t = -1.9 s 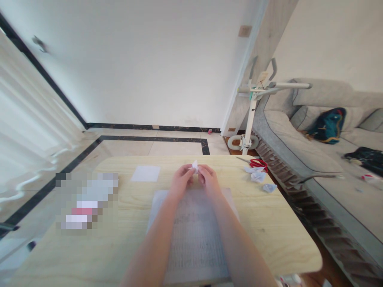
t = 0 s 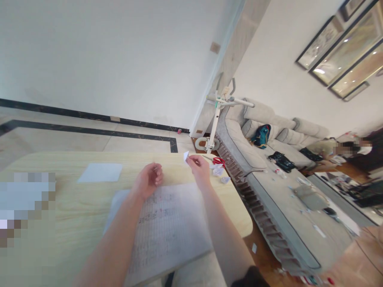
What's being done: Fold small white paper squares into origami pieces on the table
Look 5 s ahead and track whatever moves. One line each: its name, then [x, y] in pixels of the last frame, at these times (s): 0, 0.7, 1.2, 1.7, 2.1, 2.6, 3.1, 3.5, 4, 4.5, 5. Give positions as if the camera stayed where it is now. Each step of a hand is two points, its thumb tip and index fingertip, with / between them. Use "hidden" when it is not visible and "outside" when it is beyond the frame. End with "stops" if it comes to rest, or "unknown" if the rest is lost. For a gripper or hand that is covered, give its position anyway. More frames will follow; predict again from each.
white folded origami piece: [186, 156] [228, 175] [228, 176] [227, 176] [226, 176] [225, 176] [225, 176] [226, 176] [223, 174] [182, 175] [170, 168]
white folded origami piece: [225, 180] [225, 180] [225, 180] [225, 180] [225, 180] [224, 180] [223, 180] [223, 180] [212, 182] stops
left hand: [158, 165]/[159, 168] [160, 166]/[161, 168] [160, 166]/[162, 168] [160, 166]/[162, 168] [160, 166]/[162, 168] [160, 166]/[162, 168] [161, 166]/[162, 168] [161, 166]/[162, 168] [166, 167]/[168, 171] [181, 179]/[184, 174] [169, 168]/[171, 166]
right hand: [188, 159]/[188, 159] [230, 176]/[228, 176] [230, 176]/[229, 177] [230, 177]/[229, 178] [228, 177]/[227, 178] [227, 178]/[225, 179] [227, 179]/[225, 180] [227, 178]/[227, 179] [223, 173]/[223, 175] [184, 175]/[185, 177] [212, 185]/[201, 178]

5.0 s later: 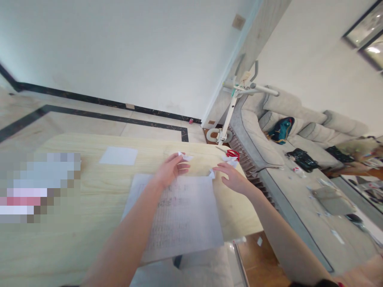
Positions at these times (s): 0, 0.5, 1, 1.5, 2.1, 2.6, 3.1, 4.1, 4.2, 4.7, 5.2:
white folded origami piece: [212, 175] [214, 172] [193, 153] [188, 156] [186, 159] [187, 158] [187, 159] [188, 160] [188, 159] [188, 162] [187, 164]
left hand: [183, 157]/[184, 155] [183, 157]/[185, 155] [183, 157]/[187, 155] [180, 154]/[185, 155] [184, 156]/[188, 155] [185, 158]/[189, 156] stops
right hand: [224, 177]/[214, 169] [218, 175]/[214, 170] [191, 157]/[193, 151] [190, 156]/[187, 152] [190, 160]/[186, 153] [191, 160]/[187, 157] [189, 165]/[184, 158] [192, 162]/[189, 150] [190, 163]/[189, 149] [194, 161]/[194, 149] [192, 163]/[189, 157]

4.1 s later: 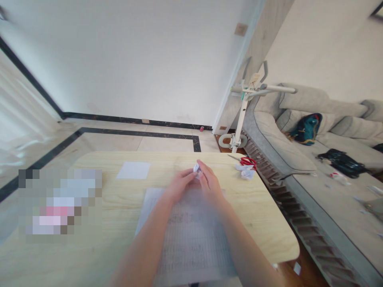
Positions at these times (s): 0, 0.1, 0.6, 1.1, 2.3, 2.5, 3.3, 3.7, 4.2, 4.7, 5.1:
right hand: [201, 174]/[198, 161] [199, 176]/[197, 160] [204, 172]/[203, 160] [202, 174]/[199, 169] [201, 177]/[197, 168] [202, 177]/[197, 167] [200, 175]/[197, 167] [201, 176]/[197, 167] [204, 175]/[200, 169] stops

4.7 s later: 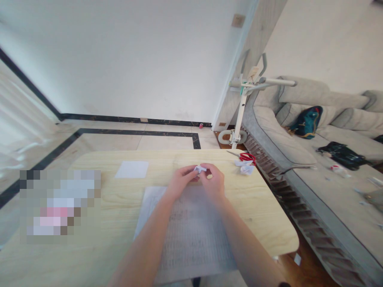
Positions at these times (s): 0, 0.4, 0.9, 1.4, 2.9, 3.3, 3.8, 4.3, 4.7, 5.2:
left hand: [198, 172]/[202, 167] [198, 172]/[201, 167] [199, 172]/[201, 167] [198, 173]/[200, 168] [194, 171]/[194, 171] [192, 169]/[193, 170] [191, 169]/[193, 169] [193, 170]/[195, 167] [195, 173]/[197, 169] [195, 173]/[199, 170]

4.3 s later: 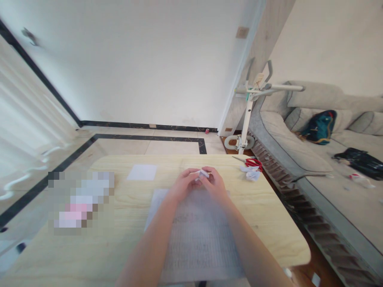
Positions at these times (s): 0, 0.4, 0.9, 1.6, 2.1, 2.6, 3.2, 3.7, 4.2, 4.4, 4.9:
white folded origami piece: [202, 173] [203, 175] [204, 175] [204, 175] [204, 175] [204, 175] [204, 175] [203, 175] [194, 169] [194, 168] [197, 170]
white folded origami piece: [204, 174] [204, 175] [206, 175] [205, 175] [206, 175] [206, 176] [206, 176] [205, 176] [193, 172] [194, 171] [198, 172]
left hand: [199, 174]/[201, 172] [201, 177]/[203, 173] [201, 177]/[204, 174] [202, 179]/[203, 173] [201, 178]/[202, 174] [201, 176]/[202, 174] [201, 177]/[202, 174] [201, 177]/[201, 174] [191, 170]/[191, 167] [191, 170]/[190, 166] [198, 175]/[198, 166]

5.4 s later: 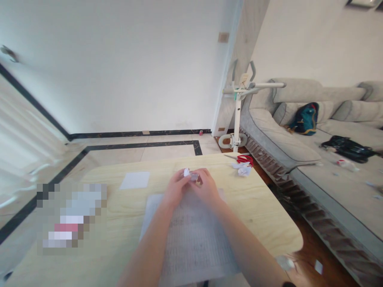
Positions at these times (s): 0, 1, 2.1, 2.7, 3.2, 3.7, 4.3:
white folded origami piece: [187, 172] [191, 173] [284, 155] [302, 169] [329, 189] [258, 185] [253, 181]
white folded origami piece: [189, 174] [192, 174] [284, 157] [303, 170] [329, 189] [259, 186] [253, 182]
right hand: [192, 181]/[191, 175] [193, 179]/[193, 176] [266, 160]/[265, 159] unknown

